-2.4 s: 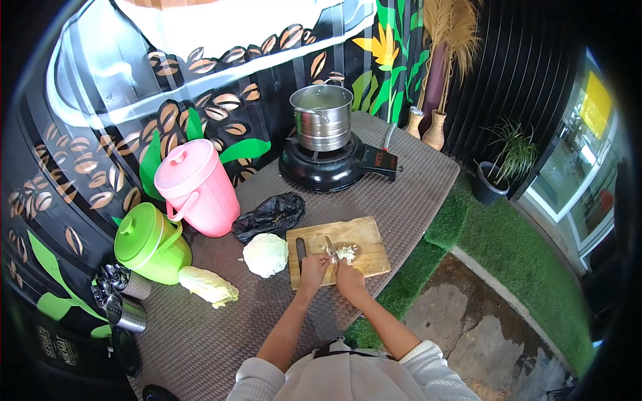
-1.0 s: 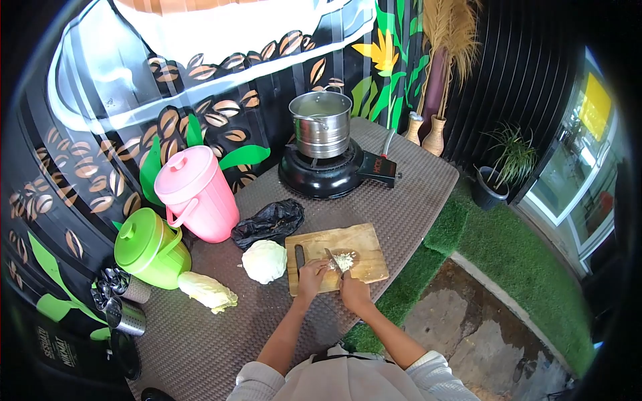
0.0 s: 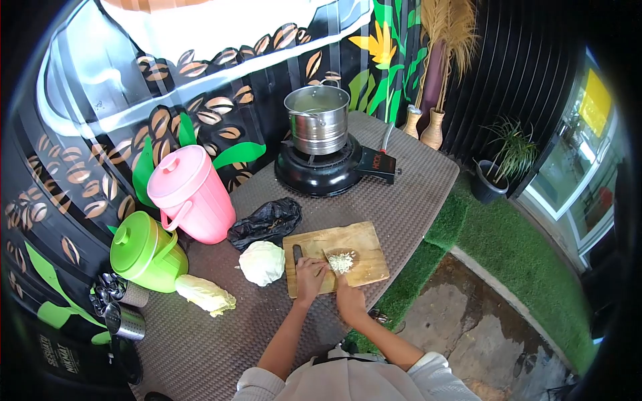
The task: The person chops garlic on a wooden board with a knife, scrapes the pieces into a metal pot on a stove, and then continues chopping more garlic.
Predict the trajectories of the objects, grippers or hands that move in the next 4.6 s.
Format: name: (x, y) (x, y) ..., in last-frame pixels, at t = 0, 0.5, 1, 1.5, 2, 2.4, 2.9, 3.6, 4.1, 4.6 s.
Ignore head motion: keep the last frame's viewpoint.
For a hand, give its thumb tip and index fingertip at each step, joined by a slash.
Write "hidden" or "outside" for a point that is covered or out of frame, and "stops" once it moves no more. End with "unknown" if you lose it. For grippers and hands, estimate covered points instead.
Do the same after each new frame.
kitchen knife: (332, 268) (330, 266) (329, 262) (330, 263) (329, 262) (330, 263) (330, 266) (331, 265) (339, 271) (357, 263)
right hand: (343, 288)/(345, 283) (338, 287)/(342, 284) (337, 282)/(341, 278) (336, 278)/(340, 274) (338, 279)/(341, 273) (338, 282)/(340, 276) (338, 285)/(341, 279) (340, 282)/(343, 278) (345, 284)/(353, 281) (363, 275)/(369, 274)

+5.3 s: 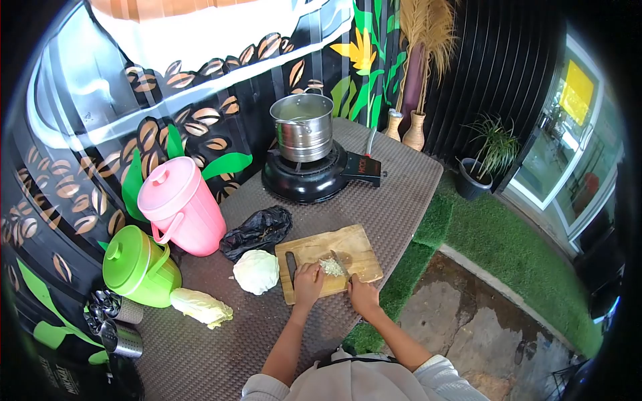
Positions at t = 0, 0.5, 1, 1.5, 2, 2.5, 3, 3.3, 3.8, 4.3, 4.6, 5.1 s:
kitchen knife: (344, 270) (341, 267) (337, 271) (337, 262) (333, 266) (332, 270) (329, 270) (337, 263) (339, 264) (346, 270) stops
left hand: (322, 270)/(320, 263) (323, 271)/(320, 262) (323, 270)/(321, 263) (320, 269)/(320, 264) (317, 270)/(318, 263) (319, 273)/(313, 259) (321, 271)/(318, 261) (323, 273)/(320, 264) (322, 271)/(320, 265) (329, 274)/(331, 267) (349, 296)/(349, 277) (351, 286)/(355, 270)
right hand: (348, 285)/(355, 282) (347, 286)/(352, 280) (342, 292)/(347, 288) (343, 277)/(350, 269) (342, 284)/(345, 279) (338, 287)/(342, 283) (335, 288)/(340, 284) (338, 273)/(346, 270) (344, 284)/(349, 277) (350, 281)/(354, 283) (351, 283)/(352, 289) (353, 287)/(354, 291)

